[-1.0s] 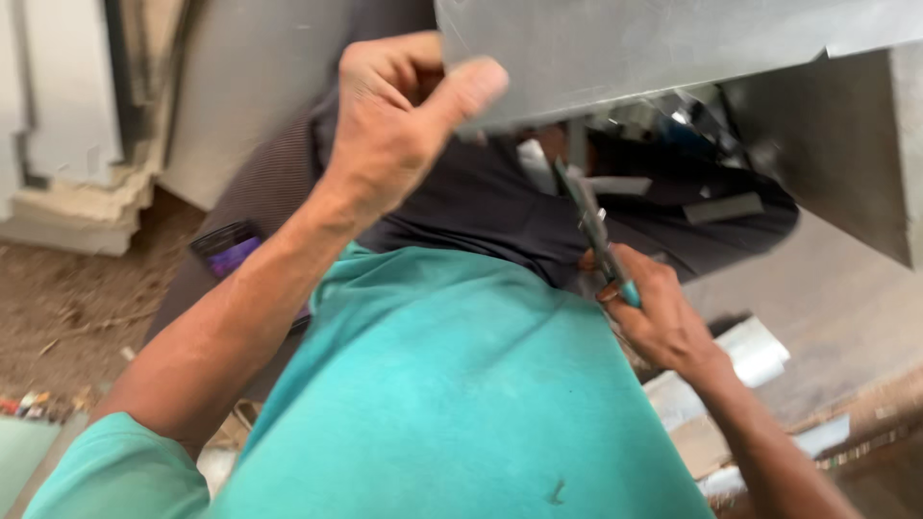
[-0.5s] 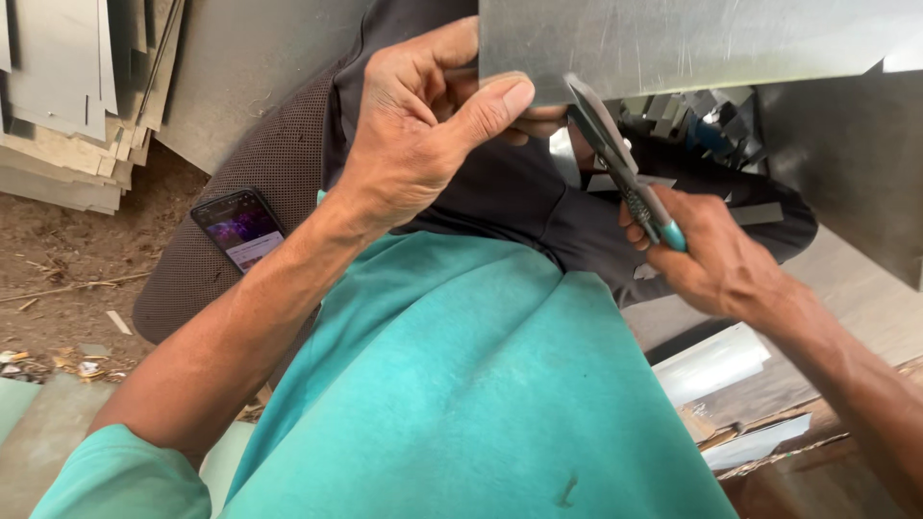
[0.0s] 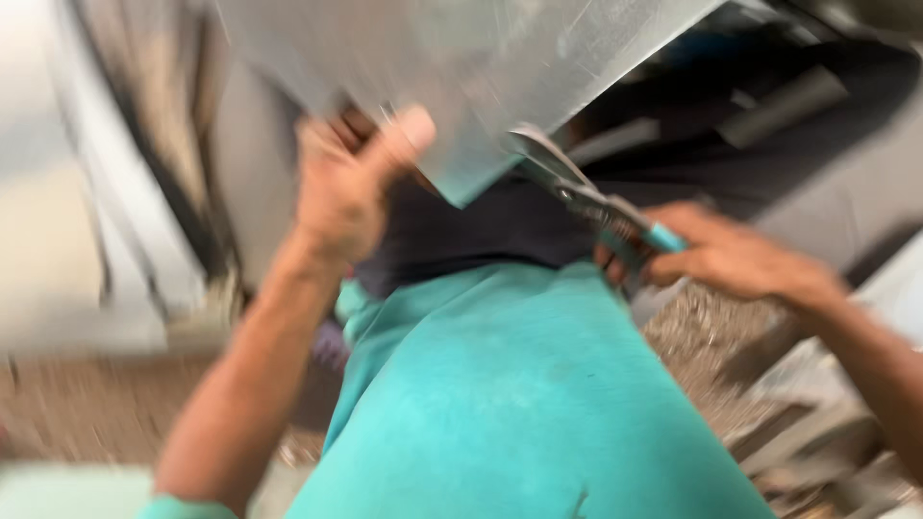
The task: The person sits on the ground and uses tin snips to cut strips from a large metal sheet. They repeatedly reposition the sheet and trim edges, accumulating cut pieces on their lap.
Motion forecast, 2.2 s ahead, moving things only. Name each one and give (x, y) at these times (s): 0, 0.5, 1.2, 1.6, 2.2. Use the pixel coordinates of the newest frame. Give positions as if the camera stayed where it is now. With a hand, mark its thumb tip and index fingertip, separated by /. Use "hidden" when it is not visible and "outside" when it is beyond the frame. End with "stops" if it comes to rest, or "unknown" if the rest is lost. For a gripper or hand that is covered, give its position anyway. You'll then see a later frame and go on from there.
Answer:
large grey metal sheet: (461, 72) (644, 107) (629, 84) (510, 66) (550, 102)
tin snips with teal handles: (588, 199) (677, 267) (688, 246) (618, 217) (616, 208)
left hand: (429, 103)/(420, 118) (741, 200)/(737, 182) (750, 191)/(752, 175) (556, 141)/(548, 141) (572, 146)/(559, 143)
right hand: (638, 277)/(598, 266) (625, 331)/(625, 268) (640, 294)/(629, 267) (629, 283)/(620, 278) (640, 280)/(629, 265)

